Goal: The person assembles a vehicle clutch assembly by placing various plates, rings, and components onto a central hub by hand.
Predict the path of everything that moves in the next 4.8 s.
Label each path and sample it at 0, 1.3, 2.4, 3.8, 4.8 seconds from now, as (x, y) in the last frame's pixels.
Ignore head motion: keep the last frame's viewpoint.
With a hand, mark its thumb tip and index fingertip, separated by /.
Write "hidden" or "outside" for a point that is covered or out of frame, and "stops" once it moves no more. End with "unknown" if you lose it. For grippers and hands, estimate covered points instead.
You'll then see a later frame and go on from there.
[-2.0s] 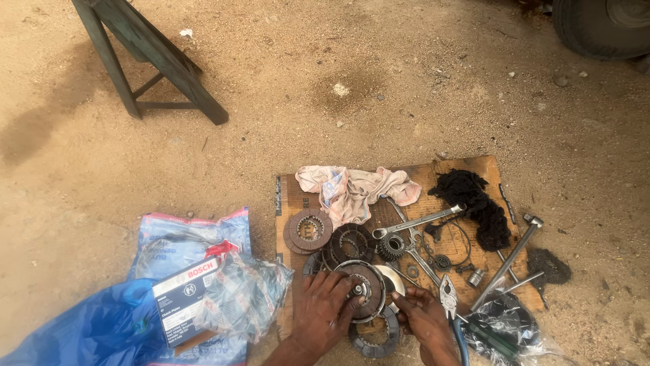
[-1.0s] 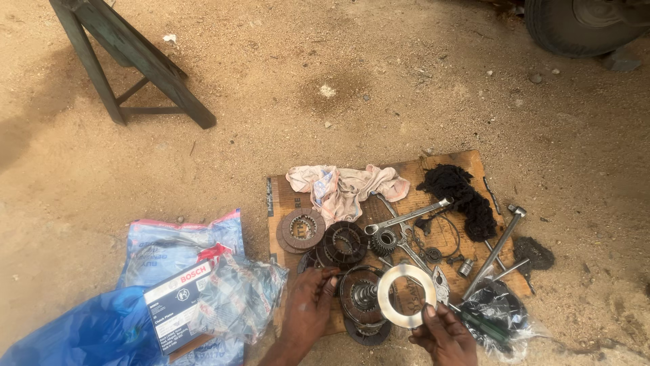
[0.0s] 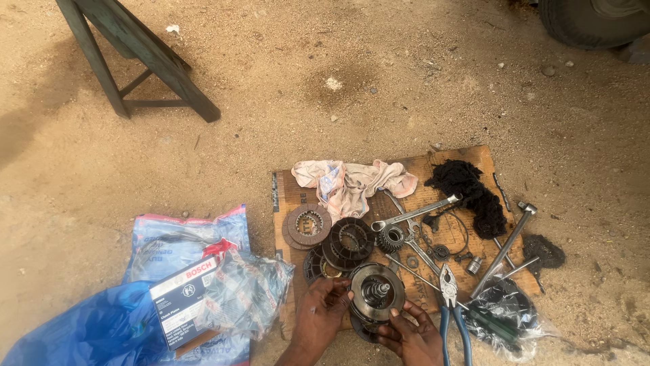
left hand: (353, 296)/(349, 289) (351, 297)/(343, 282) (352, 297)/(345, 299) (356, 302)/(351, 301) (357, 305)/(353, 303)
right hand: (395, 314)/(403, 308) (400, 296)/(404, 298) (406, 297)/(401, 297) (403, 294)/(407, 298) (400, 294)/(405, 297)

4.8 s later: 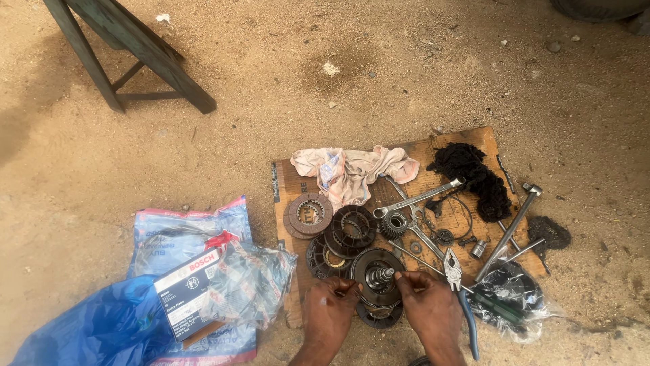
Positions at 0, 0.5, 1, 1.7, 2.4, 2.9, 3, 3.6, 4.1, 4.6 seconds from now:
brown toothed friction plate: (310, 213) (310, 213) (309, 214) (348, 235) (388, 253) (393, 274) (381, 277) (375, 275) stops
brown toothed friction plate: (307, 218) (307, 218) (306, 217) (347, 237) (378, 253) (300, 270) (304, 293) (314, 304) (321, 313) (339, 324)
left hand: (358, 292)/(354, 291) (354, 288)/(345, 284) (296, 236)/(305, 211) (330, 239)/(335, 236) (361, 260)/(364, 255) (290, 234)/(303, 246) (313, 250)/(316, 264) (324, 262)/(329, 269) (335, 269)/(334, 277) (355, 285)/(342, 265)
right hand: (401, 281)/(406, 283) (401, 283)/(408, 280) (400, 282)/(410, 276) (399, 259)/(403, 239) (404, 258)/(414, 250) (415, 278)/(412, 275) (403, 281)/(404, 276) (395, 278)/(402, 264) (389, 285)/(399, 260) (393, 282)/(394, 252)

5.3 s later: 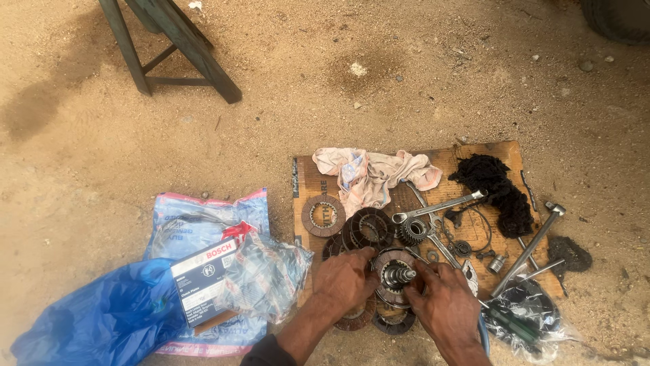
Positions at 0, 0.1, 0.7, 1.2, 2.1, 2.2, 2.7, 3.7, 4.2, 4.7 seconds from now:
clutch hub assembly with central shaft: (395, 277) (395, 277) (394, 274) (395, 273) (396, 273) (396, 273) (397, 275) (399, 274) (401, 286) (392, 313)
brown toothed friction plate: (395, 276) (395, 277) (394, 274) (395, 273) (396, 274) (396, 274) (397, 276) (398, 275) (401, 287) (392, 314)
brown toothed friction plate: (354, 309) (355, 310) (354, 307) (347, 314) (348, 320) (348, 320) (347, 316) (326, 297) hidden hidden
left hand: (375, 283)/(371, 256) (376, 283)/(372, 254) (379, 280)/(372, 239) (383, 294)/(366, 286) (379, 291)/(373, 288) (379, 292)/(374, 287) (354, 263)/(360, 258) (347, 253)/(338, 241) (343, 258)/(358, 237) (351, 244)/(365, 225)
right hand: (409, 288)/(419, 263) (407, 289)/(418, 265) (414, 286)/(420, 275) (413, 291)/(418, 279) (413, 288)/(420, 280) (413, 289)/(420, 278) (423, 287)/(426, 277) (410, 281)/(414, 269) (413, 286)/(416, 280) (398, 316)/(401, 305)

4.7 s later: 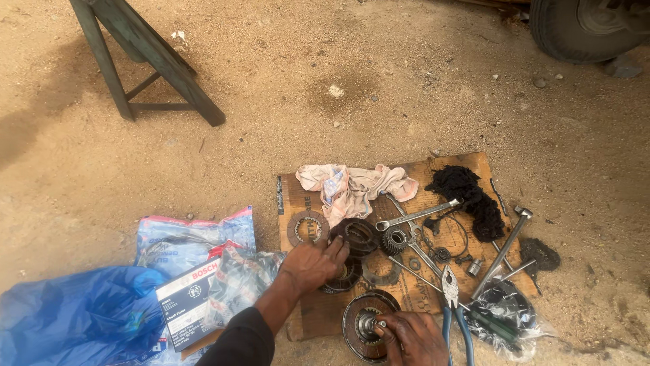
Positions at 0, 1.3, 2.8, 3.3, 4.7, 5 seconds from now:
clutch hub assembly with central shaft: (372, 324) (363, 297) stops
brown toothed friction plate: (372, 325) (362, 298) stops
brown toothed friction plate: hidden (321, 312) (317, 298) (325, 305) (322, 266) (325, 268)
shiny steel clutch plate: hidden (375, 253) (383, 259) (394, 266) (456, 319) (457, 318)
left hand: (333, 260)/(345, 241) (348, 259)/(352, 256) (348, 250)/(355, 261) (358, 255)/(360, 263) (350, 236)/(339, 225) (348, 240)/(345, 229)
right hand: (380, 328)/(382, 317) (392, 260)/(397, 259) (402, 268)/(415, 260) (412, 277)/(420, 271) (479, 328)/(485, 323) (469, 315)/(478, 301)

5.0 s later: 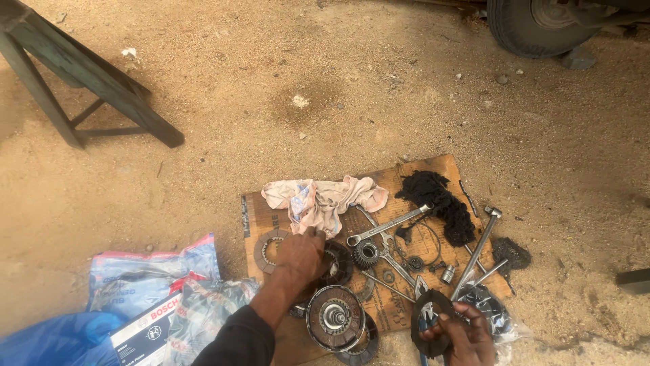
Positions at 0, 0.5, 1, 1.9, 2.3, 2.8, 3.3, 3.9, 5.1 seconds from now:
brown toothed friction plate: (296, 286) (300, 290) (311, 293) (297, 313) (279, 299) (345, 234) (341, 250) (281, 255) outside
shiny steel clutch plate: (434, 323) hidden hidden (364, 245) (390, 262) (411, 303) (416, 316) (376, 297) hidden
shiny steel clutch plate: hidden hidden (339, 277) (365, 258) (404, 289) hidden hidden (288, 251) (343, 310)
worn black friction plates: (329, 260) (321, 254) (328, 251) (344, 240) (327, 227) (365, 216) (391, 201) stops
left hand: (320, 253)/(316, 241) (316, 243)/(309, 230) (328, 266)/(328, 256) (340, 264)/(334, 268) (314, 246)/(313, 247) (371, 209)/(358, 200) (360, 216)/(358, 207) (263, 256)/(272, 262) (319, 307)/(316, 307)
right hand: (445, 319)/(453, 304) (389, 286)/(390, 276) (386, 295)/(383, 286) (367, 263)/(395, 253) (406, 273)/(405, 273) (427, 313)/(428, 309) (440, 320)/(436, 322) (402, 287)/(395, 281) (373, 315)/(372, 317)

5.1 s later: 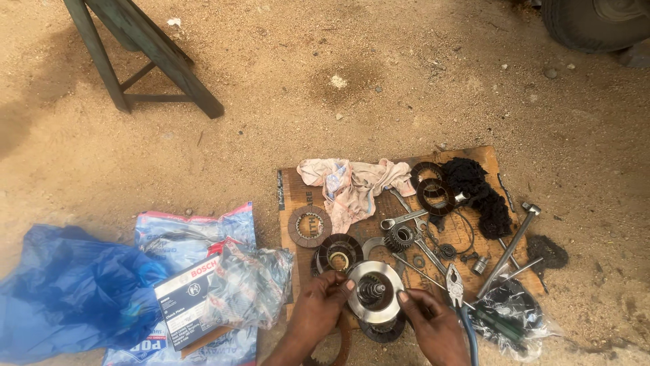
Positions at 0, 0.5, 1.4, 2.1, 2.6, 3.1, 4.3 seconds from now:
brown toothed friction plate: (330, 344) (342, 344) (350, 359) (351, 349) (355, 349) (364, 311) (371, 288)
left hand: (352, 285)/(348, 285) (342, 297)/(342, 280) (343, 328)/(337, 301) (351, 329)/(339, 299) (354, 329)/(342, 291) (332, 268)/(336, 260) (353, 293)/(347, 281)
right hand: (403, 299)/(400, 301) (393, 307)/(399, 312) (387, 293)/(400, 291) (388, 296)/(400, 289) (390, 300)/(401, 295) (387, 324)/(390, 320) (398, 297)/(402, 287)

